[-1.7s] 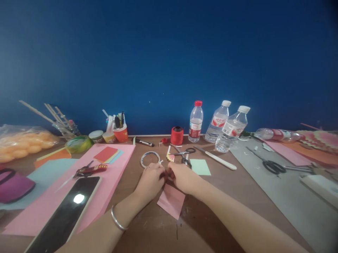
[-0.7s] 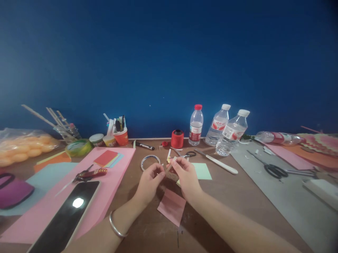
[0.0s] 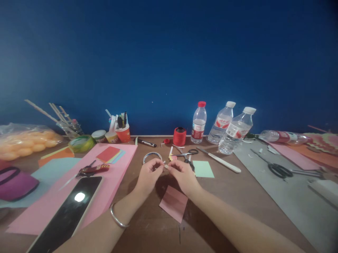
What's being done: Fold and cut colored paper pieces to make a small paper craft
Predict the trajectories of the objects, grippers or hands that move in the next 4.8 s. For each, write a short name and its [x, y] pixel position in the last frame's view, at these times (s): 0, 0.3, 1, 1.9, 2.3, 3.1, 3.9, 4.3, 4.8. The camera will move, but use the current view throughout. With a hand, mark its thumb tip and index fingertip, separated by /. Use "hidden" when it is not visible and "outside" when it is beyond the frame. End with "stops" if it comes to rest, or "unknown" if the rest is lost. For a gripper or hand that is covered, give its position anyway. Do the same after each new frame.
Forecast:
narrow yellow paper strip: [166, 166] [166, 167] [166, 167] [166, 168] [165, 167] [163, 165] [163, 158] [163, 162] [169, 173]
white tape backing strip: hidden hidden hidden hidden hidden hidden [180, 153] [186, 154] [198, 157]
left hand: [164, 167]/[164, 169] [164, 169]/[166, 170] [164, 170]/[165, 171] [164, 169]/[165, 171] [163, 169]/[164, 171] [165, 172]/[165, 174] [157, 162]/[155, 163] [158, 163]/[156, 164] [162, 175]/[164, 177]
right hand: [169, 167]/[167, 171] [169, 167]/[169, 172] [169, 168]/[169, 173] [169, 169]/[168, 174] [171, 170]/[168, 170] [171, 170]/[170, 173] [189, 155]/[190, 158] [196, 146]/[194, 146] [179, 162]/[173, 159]

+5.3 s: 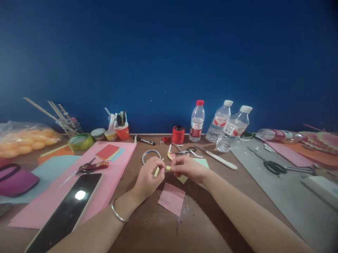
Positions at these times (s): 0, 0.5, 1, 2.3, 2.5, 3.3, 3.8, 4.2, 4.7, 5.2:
pink paper square: [172, 199] [174, 200] [171, 183] [165, 170] [164, 169] [165, 192] stops
narrow yellow paper strip: [168, 168] [177, 150] [175, 153] hidden hidden [161, 180] stops
left hand: [161, 168]/[164, 170] [180, 192]/[181, 192] [168, 175]/[172, 172] [163, 171]/[166, 166] [161, 169]/[162, 175] [160, 186]/[163, 176] [158, 187]/[159, 178] [161, 184]/[159, 178] [161, 185]/[159, 178] [161, 181]/[159, 177]
right hand: [172, 169]/[174, 171] [179, 151]/[179, 155] [175, 155]/[177, 154] [165, 168]/[165, 168] [163, 172]/[164, 173] [163, 177]/[164, 175] stops

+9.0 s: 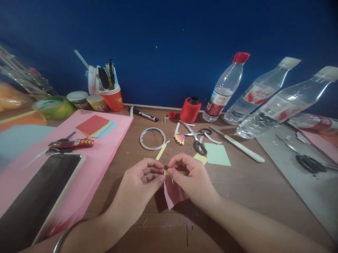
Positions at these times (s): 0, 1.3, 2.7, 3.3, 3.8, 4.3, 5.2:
pink paper square: [173, 193] [173, 193] [173, 195] [173, 196] [169, 197] [168, 190] [166, 188]
left hand: [164, 176]/[162, 169] [165, 177]/[163, 169] [165, 175]/[163, 171] [162, 173]/[163, 170] [161, 173]/[161, 169] [163, 172]/[165, 176] [161, 172]/[159, 180]

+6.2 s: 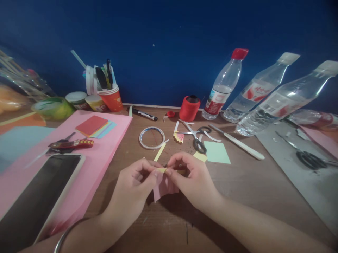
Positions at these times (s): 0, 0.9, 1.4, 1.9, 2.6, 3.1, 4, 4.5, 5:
pink paper square: [165, 184] [165, 183] [163, 181] [159, 178] [157, 181] [157, 183] stops
left hand: [160, 171]/[157, 179] [162, 170]/[164, 171] [160, 169]/[164, 176] [156, 166]/[159, 169] [155, 166]/[156, 172] [155, 167]/[156, 174] [156, 167]/[157, 175] stops
right hand: [170, 171]/[170, 168] [171, 169]/[172, 166] [169, 173]/[170, 167] [168, 171]/[166, 170] [167, 168]/[168, 173] [168, 170]/[171, 175] [171, 171]/[175, 175] stops

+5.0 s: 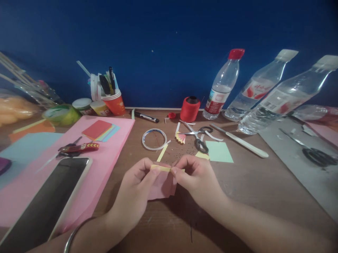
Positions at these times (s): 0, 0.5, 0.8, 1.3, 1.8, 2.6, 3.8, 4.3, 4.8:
pink paper square: [162, 184] [162, 181] [164, 182] [164, 181] [161, 179] [161, 177] [163, 180] stops
left hand: [160, 168]/[160, 177] [157, 167]/[153, 177] [161, 171]/[158, 182] [159, 173]/[158, 183] [153, 166]/[150, 175] [153, 165]/[151, 172] [156, 168]/[155, 176] [156, 169]/[156, 178] [152, 170]/[154, 177]
right hand: [173, 171]/[177, 176] [172, 168]/[173, 172] [172, 170]/[176, 173] [171, 171]/[181, 174] [174, 165]/[175, 169] [175, 167]/[177, 168] [174, 164]/[177, 167] [174, 164]/[178, 167] [174, 166]/[189, 164]

